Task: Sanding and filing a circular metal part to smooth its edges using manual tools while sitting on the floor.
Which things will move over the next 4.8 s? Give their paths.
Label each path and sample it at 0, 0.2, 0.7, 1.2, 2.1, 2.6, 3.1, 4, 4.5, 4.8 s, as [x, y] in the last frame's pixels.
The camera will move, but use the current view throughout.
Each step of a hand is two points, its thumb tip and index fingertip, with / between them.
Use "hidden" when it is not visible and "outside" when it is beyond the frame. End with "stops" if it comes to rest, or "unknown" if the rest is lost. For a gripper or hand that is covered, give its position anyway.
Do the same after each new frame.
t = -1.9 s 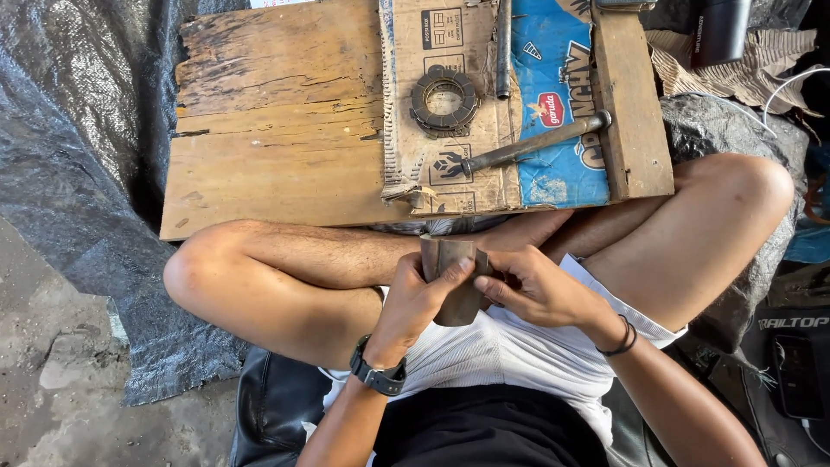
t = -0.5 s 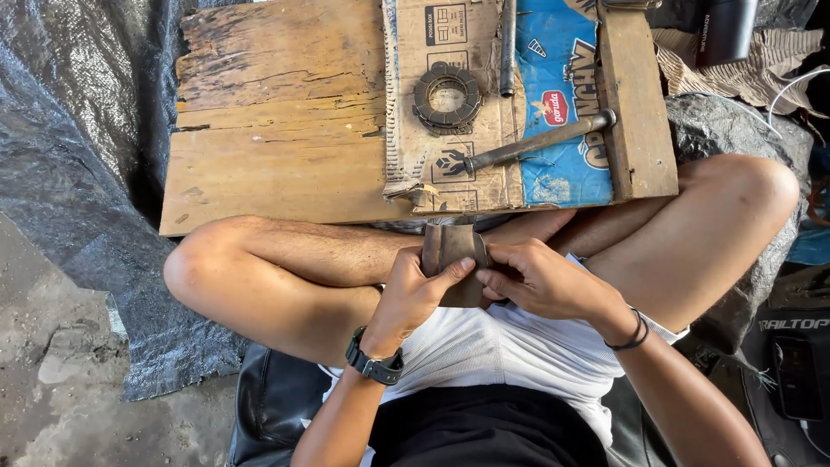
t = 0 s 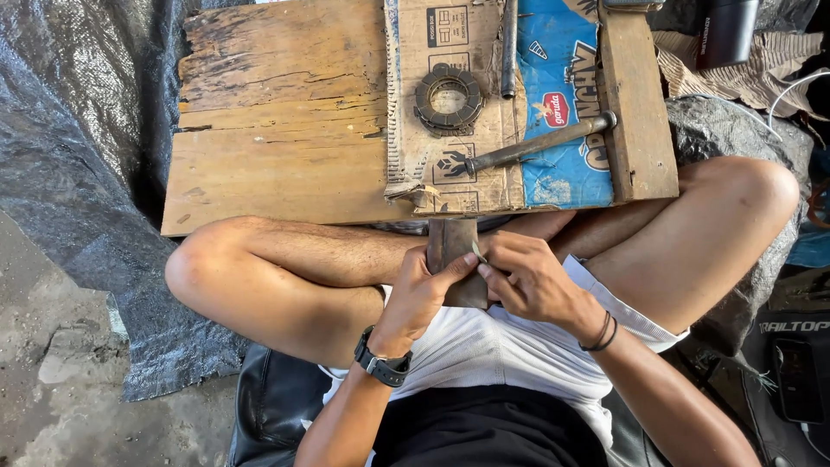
curled brown sandpaper sheet: [455, 257] [457, 253] [464, 240] [463, 245] [453, 235] [457, 237] [465, 232] [465, 226] [461, 227] [452, 224]
narrow sandpaper strip: hidden hidden [493, 234] [489, 245] [485, 246] [490, 246] [489, 239] [490, 243] [477, 247] [469, 278]
left hand: [480, 256]/[474, 265] [477, 254]/[472, 266] [476, 257]/[469, 256] [483, 260]/[474, 271] [478, 247]/[467, 259] [479, 251]/[469, 264] [465, 261]/[462, 266] [477, 244]/[479, 246] [471, 239]/[475, 248] [462, 238]/[465, 250]
right hand: [476, 270]/[495, 279] [483, 281]/[494, 276] [484, 255]/[501, 276] [479, 270]/[504, 286] [473, 275]/[485, 283] [478, 272]/[489, 287] [479, 259]/[497, 273] [480, 261]/[494, 265] [476, 260]/[491, 268] [470, 262]/[486, 266]

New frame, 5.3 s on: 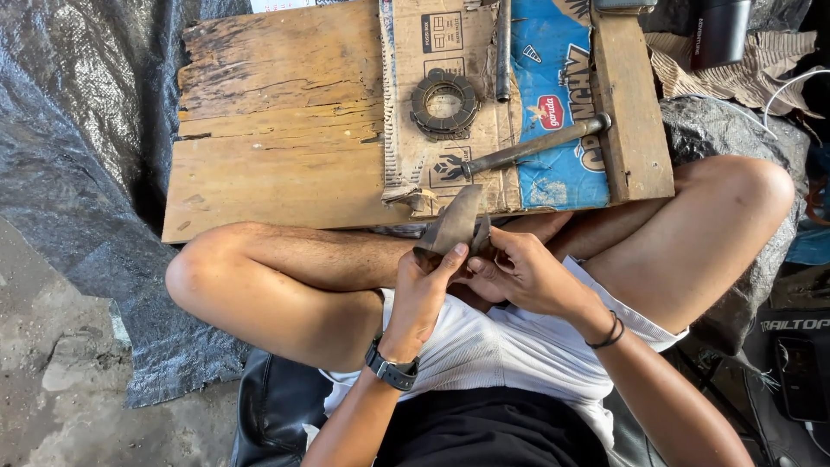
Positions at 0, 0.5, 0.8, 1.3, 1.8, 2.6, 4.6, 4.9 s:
curled brown sandpaper sheet: [451, 224] [463, 226] [491, 224] [428, 73] [348, 118] stops
narrow sandpaper strip: [481, 236] [471, 292] [499, 300] [564, 193] [540, 218] [482, 290] hidden hidden
left hand: [467, 245]/[469, 243] [469, 247]/[471, 251] [494, 238]/[494, 259] [429, 87]/[447, 103] [531, 190]/[535, 172] [502, 289]/[489, 293] [426, 259]/[440, 268] [382, 388]/[390, 391]
right hand: [471, 262]/[490, 272] [478, 269]/[482, 272] [506, 280]/[506, 285] [569, 200]/[544, 236] [547, 223]/[552, 258] [643, 309]/[656, 321] [405, 250]/[389, 250] [406, 233]/[400, 264]

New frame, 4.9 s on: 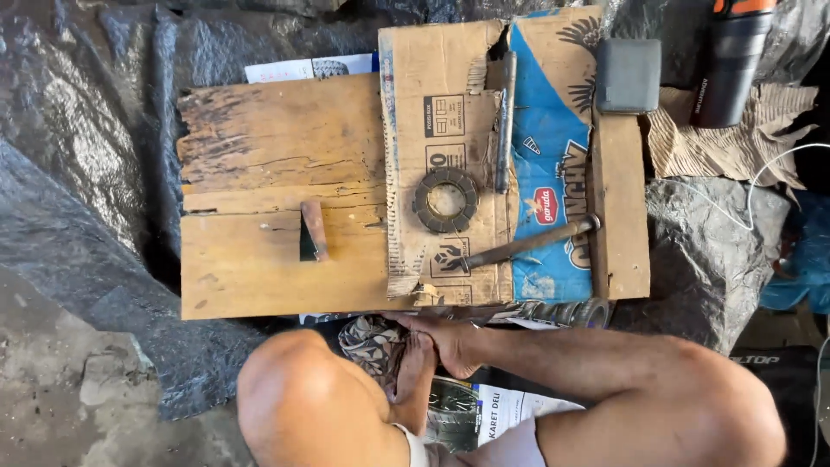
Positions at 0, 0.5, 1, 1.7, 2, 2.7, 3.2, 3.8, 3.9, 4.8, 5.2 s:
narrow sandpaper strip: hidden hidden hidden [563, 300] [543, 265] [587, 216] [574, 225] [563, 244] [570, 241] [561, 242] [560, 235]
dark metal shaft with flanged head: [530, 243] [530, 243] [530, 243] [524, 239] [524, 258] [520, 249] [525, 244] stops
left hand: [380, 439]/[387, 433] [337, 432]/[337, 430] [383, 367]/[373, 370] [474, 270]/[461, 258] [472, 288]/[454, 272] [464, 278]/[454, 269] [479, 266]/[459, 267] [493, 273]/[472, 264] [491, 273]/[475, 263] stops
right hand: [394, 319]/[389, 340] [574, 455]/[538, 417] outside [560, 308]/[556, 297] [536, 276]/[532, 278] [574, 227]/[567, 221] [564, 231]/[567, 221] [555, 246]/[556, 235] [561, 239]/[562, 230] [563, 241]/[562, 238] [560, 235]/[559, 233]

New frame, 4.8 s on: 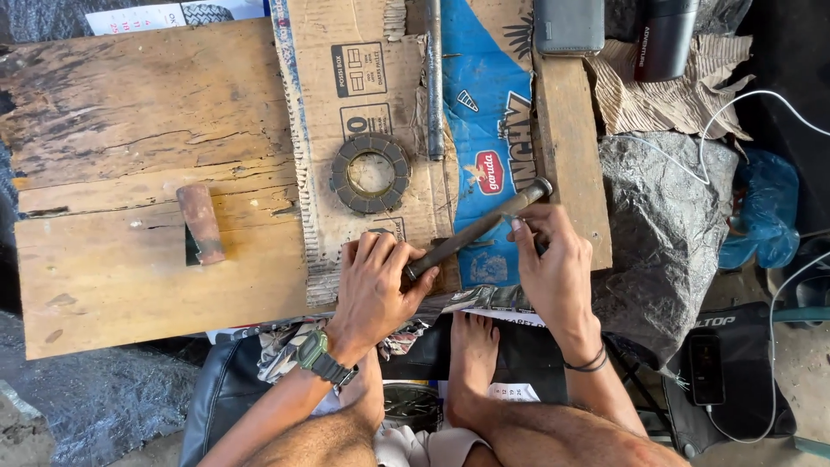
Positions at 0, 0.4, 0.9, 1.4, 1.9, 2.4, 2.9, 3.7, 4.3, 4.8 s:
narrow sandpaper strip: [515, 222] [513, 214] [515, 203] [511, 206] [507, 208] [503, 211] hidden hidden hidden hidden
right hand: [518, 221]/[517, 217] [513, 213]/[513, 212] [501, 220]/[506, 195] [515, 228]/[506, 194] [507, 234]/[487, 210] [505, 225]/[499, 197] [475, 251]/[464, 233] [481, 246]/[467, 233] [506, 236]/[490, 219] [522, 223]/[506, 207]

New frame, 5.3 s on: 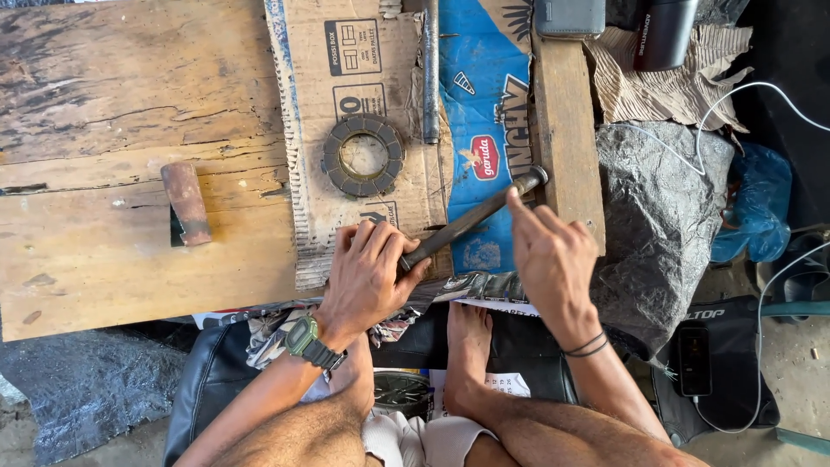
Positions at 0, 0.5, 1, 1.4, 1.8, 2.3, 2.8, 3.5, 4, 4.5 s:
dark metal shaft with flanged head: [472, 218] [470, 219] [469, 219] [472, 219] [471, 221] [466, 214] stops
left hand: [430, 255]/[411, 248] [428, 257]/[409, 250] [427, 256]/[409, 250] [428, 256]/[410, 249] [430, 260]/[410, 249] [419, 257]/[408, 238] [416, 257]/[401, 238] [416, 255]/[394, 246] stops
right hand: [519, 213]/[502, 195] [488, 237]/[468, 216] [477, 243]/[458, 224] [481, 241]/[462, 223] [499, 230]/[479, 208] [488, 244]/[479, 210] [494, 236]/[486, 204] [477, 231]/[454, 208] [470, 232]/[449, 213] [471, 239]/[449, 220]

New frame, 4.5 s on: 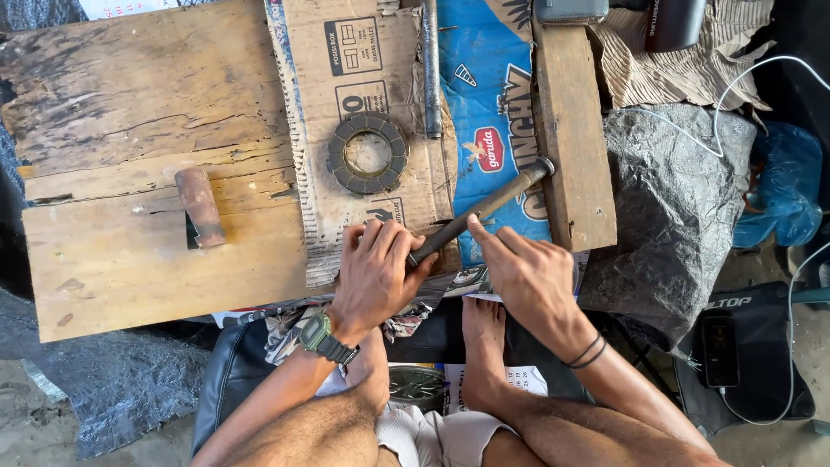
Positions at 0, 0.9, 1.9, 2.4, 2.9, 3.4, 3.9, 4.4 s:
right hand: [491, 235]/[469, 216] [496, 227]/[477, 209] [534, 198]/[520, 185] [532, 202]/[515, 186] [529, 209]/[511, 192] [509, 218]/[492, 201] [528, 204]/[516, 189] [531, 203]/[516, 186]

